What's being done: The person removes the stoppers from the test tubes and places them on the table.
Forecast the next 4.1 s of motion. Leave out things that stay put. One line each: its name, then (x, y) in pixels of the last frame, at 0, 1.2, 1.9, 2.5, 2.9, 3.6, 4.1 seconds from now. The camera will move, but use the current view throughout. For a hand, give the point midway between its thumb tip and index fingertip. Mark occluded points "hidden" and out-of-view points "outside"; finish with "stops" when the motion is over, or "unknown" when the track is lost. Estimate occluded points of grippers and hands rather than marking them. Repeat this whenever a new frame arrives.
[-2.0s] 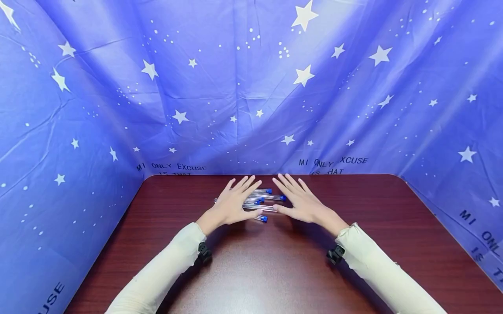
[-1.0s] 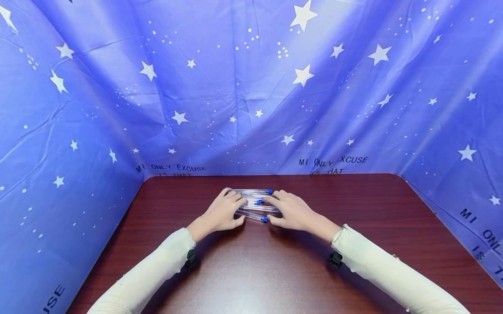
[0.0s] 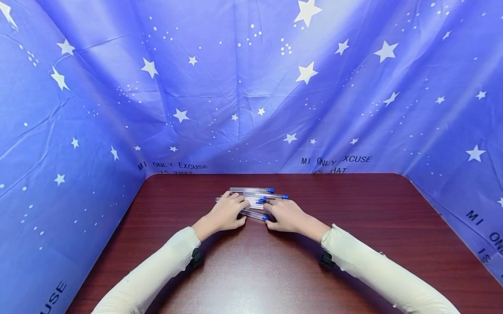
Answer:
clear test tube: (244, 213) (245, 213) (251, 197) (255, 189) (256, 186) (254, 183) (251, 181)
blue stopper: (266, 218) (269, 216) (274, 197) (281, 189) (284, 186) (283, 182) (279, 180)
left hand: (253, 214) (254, 216) (258, 197) (264, 190) (267, 187) (270, 185) (271, 182)
right hand: (273, 219) (272, 217) (280, 200) (286, 192) (288, 189) (287, 185) (285, 183)

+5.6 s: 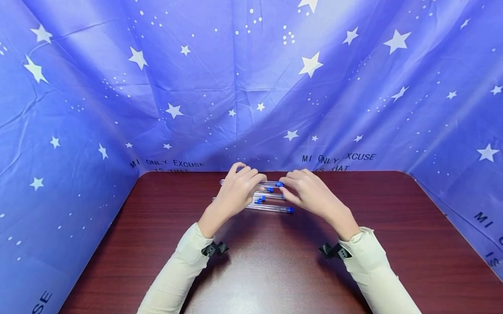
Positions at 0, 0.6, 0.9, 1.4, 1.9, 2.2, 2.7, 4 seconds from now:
right hand: (288, 187) (287, 186) (287, 186) (285, 186) (285, 183) (285, 184) (288, 187) (289, 197)

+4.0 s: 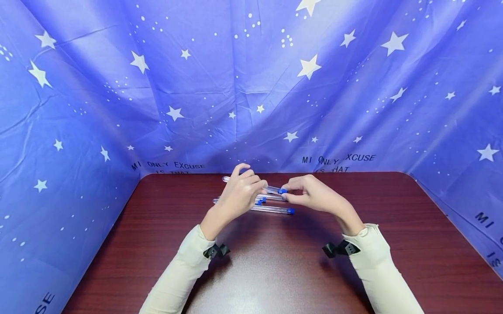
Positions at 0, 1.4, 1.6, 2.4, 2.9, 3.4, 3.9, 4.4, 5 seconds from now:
right hand: (289, 198) (288, 199) (288, 199) (288, 193) (286, 189) (285, 186) (287, 189) (290, 193) (285, 188)

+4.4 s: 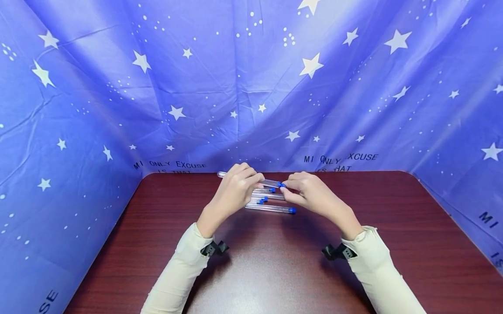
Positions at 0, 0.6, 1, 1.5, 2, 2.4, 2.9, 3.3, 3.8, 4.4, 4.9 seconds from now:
clear test tube: (249, 180) (249, 180) (250, 179) (251, 179) (252, 184) (253, 188) (254, 199) (257, 210) (259, 221) (259, 226) (259, 226)
blue stopper: (281, 185) (280, 185) (282, 181) (281, 178) (283, 182) (285, 183) (293, 181) (301, 182) (308, 190) (312, 198) (313, 200)
left hand: (270, 182) (270, 181) (272, 181) (272, 180) (273, 184) (273, 187) (272, 198) (277, 212) (281, 223) (280, 227) (279, 228)
right hand: (292, 193) (287, 187) (290, 183) (290, 179) (291, 182) (295, 183) (303, 181) (310, 184) (318, 193) (322, 199) (322, 201)

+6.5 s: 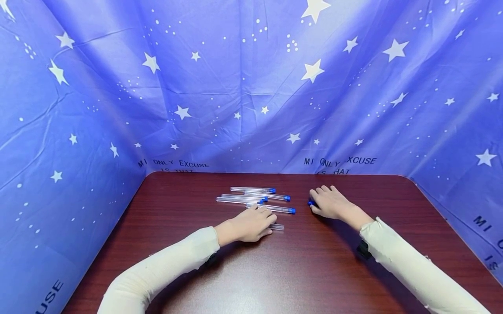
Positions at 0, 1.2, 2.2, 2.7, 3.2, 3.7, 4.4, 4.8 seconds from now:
clear test tube: (270, 208) (270, 208) (270, 208) (269, 208) (269, 209) (268, 209) (263, 191) (262, 184)
blue stopper: (292, 211) (292, 211) (292, 211) (290, 211) (290, 212) (290, 211) (288, 191) (286, 187)
left hand: (279, 228) (278, 220) (277, 206) (279, 208) (281, 210) (282, 211) (275, 192) (273, 185)
right hand: (321, 205) (309, 203) (295, 212) (295, 214) (296, 215) (295, 214) (295, 196) (295, 189)

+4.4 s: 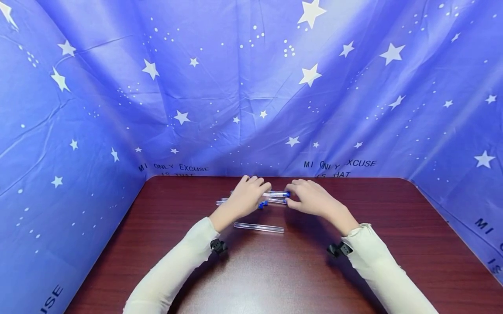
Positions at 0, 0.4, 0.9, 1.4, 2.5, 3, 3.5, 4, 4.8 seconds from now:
clear test tube: (263, 194) (261, 187) (256, 189) (256, 187) (256, 190) stops

